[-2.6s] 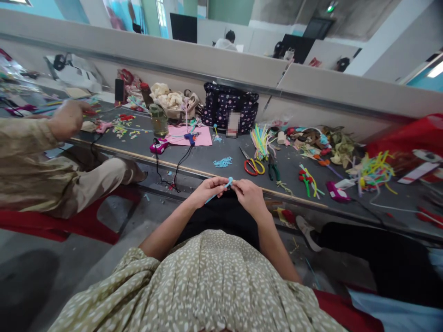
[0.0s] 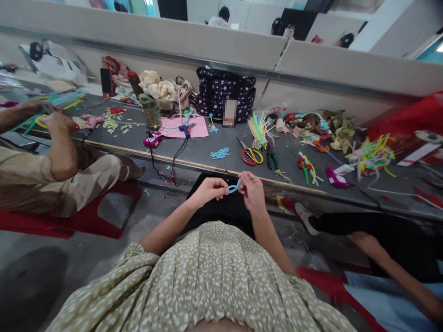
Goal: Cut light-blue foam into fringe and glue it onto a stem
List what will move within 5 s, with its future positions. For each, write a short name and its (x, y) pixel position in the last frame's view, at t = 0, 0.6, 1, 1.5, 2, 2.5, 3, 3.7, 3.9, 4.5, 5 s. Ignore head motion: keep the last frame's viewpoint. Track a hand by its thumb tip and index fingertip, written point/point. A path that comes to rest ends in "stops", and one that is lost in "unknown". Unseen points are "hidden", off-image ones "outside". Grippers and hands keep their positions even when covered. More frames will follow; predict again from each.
light-blue pipe cleaner: (233, 188) (239, 186) (235, 186) (234, 187) (235, 186) (238, 180) (241, 177) (236, 176) (232, 179) (233, 178) (236, 174)
left hand: (229, 191)/(228, 191) (232, 194)/(229, 196) (232, 189)/(232, 193) (238, 180)/(239, 189) (237, 181)/(239, 187) (239, 179)/(241, 186) (240, 181)/(241, 183) (234, 179)/(234, 183) (231, 182)/(234, 183) (231, 182)/(233, 184) (235, 181)/(238, 179)
right hand: (242, 174)/(240, 179) (250, 174)/(246, 181) (248, 170)/(245, 178) (244, 168)/(242, 176) (249, 165)/(247, 174) (253, 162)/(249, 171) (254, 162)/(249, 171) (243, 178)/(238, 170) (236, 180)/(233, 178) (240, 180)/(236, 180) (241, 178)/(238, 177)

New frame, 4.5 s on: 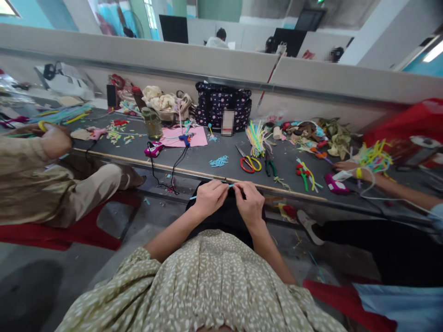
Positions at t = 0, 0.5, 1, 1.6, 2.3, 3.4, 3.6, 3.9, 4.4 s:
left hand: (229, 190)/(231, 192) (232, 189)/(235, 187) (234, 187)/(233, 185) (232, 187)/(229, 189) (234, 187)/(233, 191) (227, 183)/(225, 184) (228, 186)/(227, 185) (225, 184)/(226, 182) (224, 184)/(225, 179)

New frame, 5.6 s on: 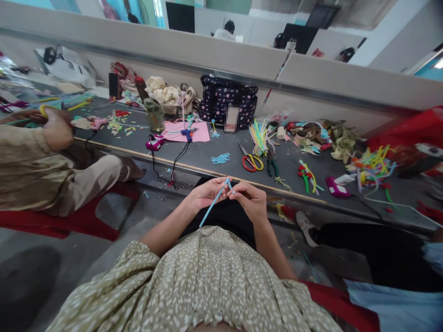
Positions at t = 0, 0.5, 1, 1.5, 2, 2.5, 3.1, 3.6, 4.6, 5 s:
light-blue pipe cleaner: (224, 185) (227, 189) (228, 192) (229, 188) (230, 180) (229, 180) (229, 175) (223, 176) (228, 176) (221, 183)
left hand: (227, 186)/(230, 180) (229, 187)/(231, 183) (230, 191)/(232, 188) (233, 187)/(234, 184) (229, 183)/(234, 177) (228, 183)/(234, 177) (226, 180)/(232, 177) (218, 173)/(225, 170) (224, 173)/(226, 171) (225, 171)/(226, 173)
right hand: (230, 193)/(230, 194) (229, 190)/(232, 195) (230, 193)/(233, 196) (232, 188)/(235, 187) (232, 183)/(232, 184) (231, 184)/(230, 183) (230, 180)/(230, 183) (221, 191)/(222, 194) (225, 174)/(226, 176) (227, 173)/(225, 177)

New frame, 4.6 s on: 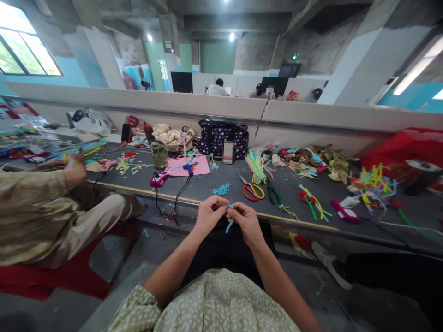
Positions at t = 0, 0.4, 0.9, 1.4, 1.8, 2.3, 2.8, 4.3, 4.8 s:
light-blue pipe cleaner: (230, 210) (225, 219) (225, 207) (235, 213) (235, 213) (230, 209) (233, 210) (235, 217) (239, 222)
left hand: (226, 207)/(228, 206) (227, 205)/(228, 207) (230, 196)/(229, 201) (231, 204)/(233, 199) (231, 203)/(229, 202) (235, 205)/(232, 206) (235, 215)/(234, 211) (231, 213)/(232, 213) (236, 218)/(234, 218)
right hand: (228, 209)/(228, 211) (229, 208)/(228, 211) (231, 202)/(231, 205) (234, 203)/(233, 206) (233, 205)/(232, 208) (231, 210)/(229, 213) (235, 211)/(233, 213) (237, 221)/(235, 221) (244, 217)/(239, 221)

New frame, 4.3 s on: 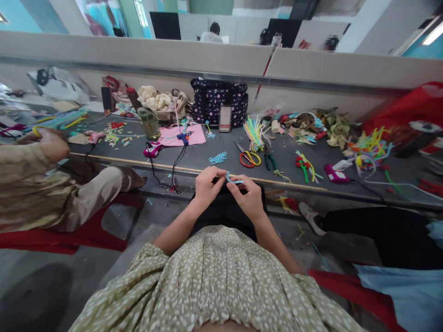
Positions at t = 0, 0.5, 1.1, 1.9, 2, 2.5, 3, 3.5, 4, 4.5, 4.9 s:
light-blue pipe cleaner: (230, 180) (234, 184) (231, 187) (233, 195) (236, 195) (232, 194) (232, 194) (226, 187) (224, 186) (221, 182) (223, 182)
left hand: (226, 176)/(227, 177) (231, 180)/(229, 181) (230, 189)/(233, 191) (235, 196)/(235, 200) (236, 197)/(236, 200) (232, 194)/(232, 197) (231, 195)/(230, 196) (226, 186)/(227, 190) (226, 185)/(225, 187) (224, 180)/(222, 182) (225, 180)/(224, 181)
right hand: (232, 183)/(230, 183) (239, 179)/(234, 183) (235, 187)/(234, 189) (238, 196)/(237, 197) (239, 196)/(239, 198) (235, 198)/(232, 198) (233, 194)/(232, 196) (230, 186)/(228, 186) (230, 184)/(228, 184) (229, 181)/(224, 178) (230, 181)/(226, 180)

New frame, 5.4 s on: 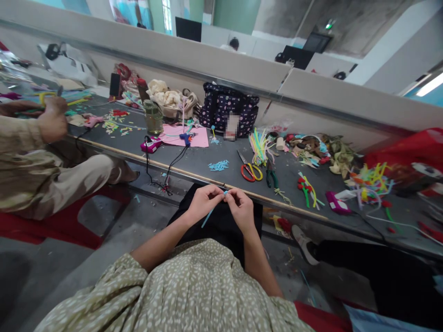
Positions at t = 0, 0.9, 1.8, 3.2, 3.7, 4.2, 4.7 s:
left hand: (225, 195)/(224, 198) (224, 199)/(224, 204) (225, 199)/(225, 203) (226, 200)/(224, 207) stops

